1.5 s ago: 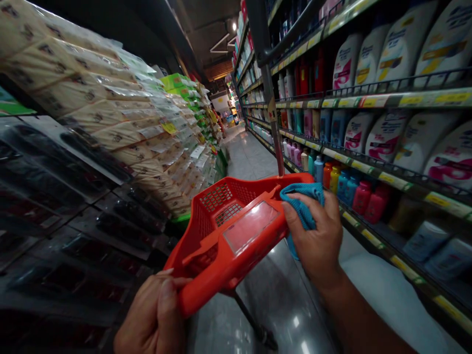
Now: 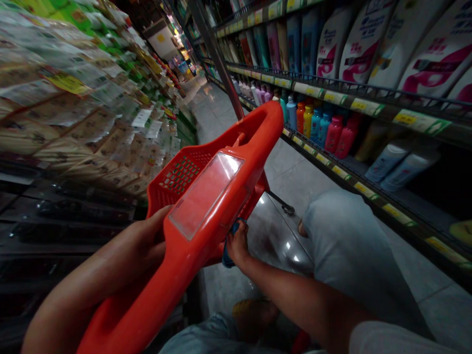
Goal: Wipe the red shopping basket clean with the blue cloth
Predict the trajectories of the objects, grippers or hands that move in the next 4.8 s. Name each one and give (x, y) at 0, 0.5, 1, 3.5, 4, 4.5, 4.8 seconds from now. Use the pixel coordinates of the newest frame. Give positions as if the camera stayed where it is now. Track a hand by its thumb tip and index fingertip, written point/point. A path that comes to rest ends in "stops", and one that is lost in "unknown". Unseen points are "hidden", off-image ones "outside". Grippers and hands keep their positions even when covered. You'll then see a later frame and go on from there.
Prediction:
red wheeled shopping basket: hidden hidden (196, 196) hidden (165, 214) (136, 253) (170, 217)
blue cloth: (230, 246) (258, 237) (287, 147) (220, 251) (169, 230) (217, 203) (211, 205)
right hand: (232, 231)/(231, 215) (238, 229)/(231, 223) (293, 132)/(291, 124) (213, 238)/(212, 227) (170, 233)/(175, 226) (197, 198)/(200, 197) (201, 194)/(203, 189)

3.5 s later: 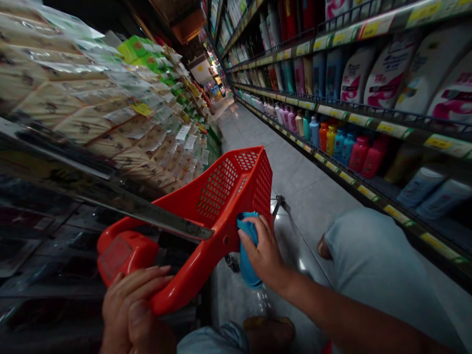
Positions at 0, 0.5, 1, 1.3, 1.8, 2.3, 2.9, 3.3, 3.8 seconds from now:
red wheeled shopping basket: hidden (211, 207) (198, 230) (210, 212) (212, 208) (211, 209) (214, 209) (214, 211) (212, 218)
blue cloth: (249, 246) (211, 221) (245, 206) (239, 207) (231, 215) (244, 211) (244, 254) (247, 231) (255, 218)
right hand: (243, 233)/(242, 224) (212, 223)/(215, 218) (231, 199)/(232, 199) (233, 197)/(234, 193) (229, 216)/(227, 209) (241, 220)/(237, 211) (248, 237)/(247, 233) (249, 217)/(251, 213) (257, 210)/(259, 205)

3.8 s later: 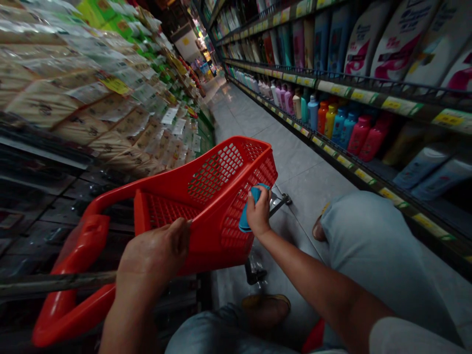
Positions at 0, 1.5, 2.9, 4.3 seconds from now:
red wheeled shopping basket: (203, 208) (188, 211) (204, 233) (216, 226)
blue cloth: (250, 206) (278, 206) (301, 228) (307, 259)
left hand: (183, 229)/(180, 238) (222, 208)/(218, 219) (290, 262)/(290, 271) (265, 311)/(263, 317)
right hand: (252, 198)/(253, 192) (283, 184)/(284, 179) (296, 209)/(293, 202) (298, 243)/(303, 226)

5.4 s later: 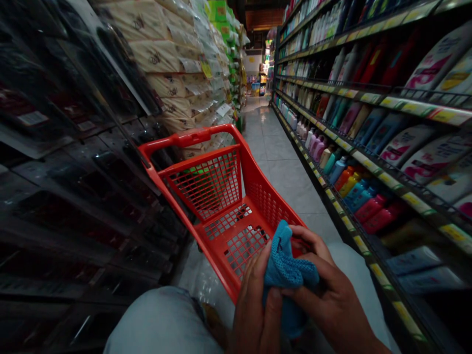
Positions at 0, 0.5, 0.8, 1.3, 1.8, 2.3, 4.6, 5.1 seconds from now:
red wheeled shopping basket: (225, 208) (225, 208) (220, 205) (230, 220) (218, 214) (220, 215) (226, 217) (229, 229)
blue cloth: (286, 273) (276, 256) (304, 230) (280, 255) (246, 208) (238, 210) (270, 301) (286, 267)
left hand: (275, 289)/(270, 249) (263, 257)/(266, 241) (279, 258)/(283, 255) (205, 223)/(196, 227) (184, 211)/(186, 225) (187, 209)/(188, 223) (189, 210)/(184, 227) (188, 207)/(180, 225)
right hand: (281, 279)/(283, 278) (263, 254)/(267, 232) (296, 224)/(293, 208) (292, 245)/(281, 252) (239, 201)/(239, 201) (235, 214)/(233, 213) (274, 297)/(259, 289) unknown

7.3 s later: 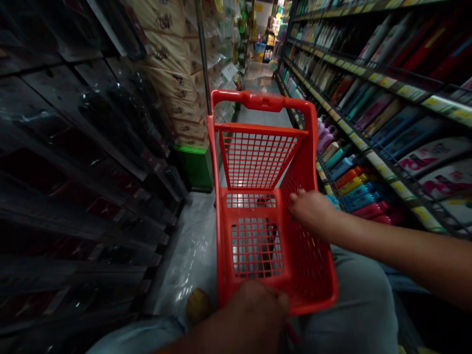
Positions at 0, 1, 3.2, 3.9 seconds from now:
red wheeled shopping basket: (262, 205) (280, 200) (293, 210) (286, 193)
blue cloth: (332, 203) (308, 273) (286, 273) (270, 240)
left hand: (277, 324)/(274, 325) (289, 288)/(274, 271) (310, 228)/(288, 215) (292, 204)/(283, 215)
right hand: (294, 214)/(294, 221) (310, 269)/(315, 254) (283, 271)/(287, 247) (270, 228)/(275, 213)

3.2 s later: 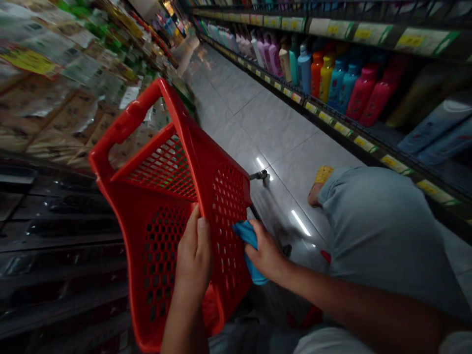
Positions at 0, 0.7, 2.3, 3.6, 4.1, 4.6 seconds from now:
red wheeled shopping basket: (181, 211) (180, 194) (182, 194) (176, 190) (171, 201) hidden
blue cloth: (250, 248) (241, 220) (237, 170) (233, 155) (244, 167) (231, 152)
left hand: (198, 220)/(203, 208) (194, 198)/(195, 213) (205, 191)/(204, 200) (193, 216)/(193, 213) (185, 236)/(188, 226) unknown
right hand: (249, 246)/(242, 224) (237, 209)/(235, 193) (235, 165)/(233, 155) (227, 144)/(223, 127) (238, 160)/(235, 145) (232, 151)/(225, 127)

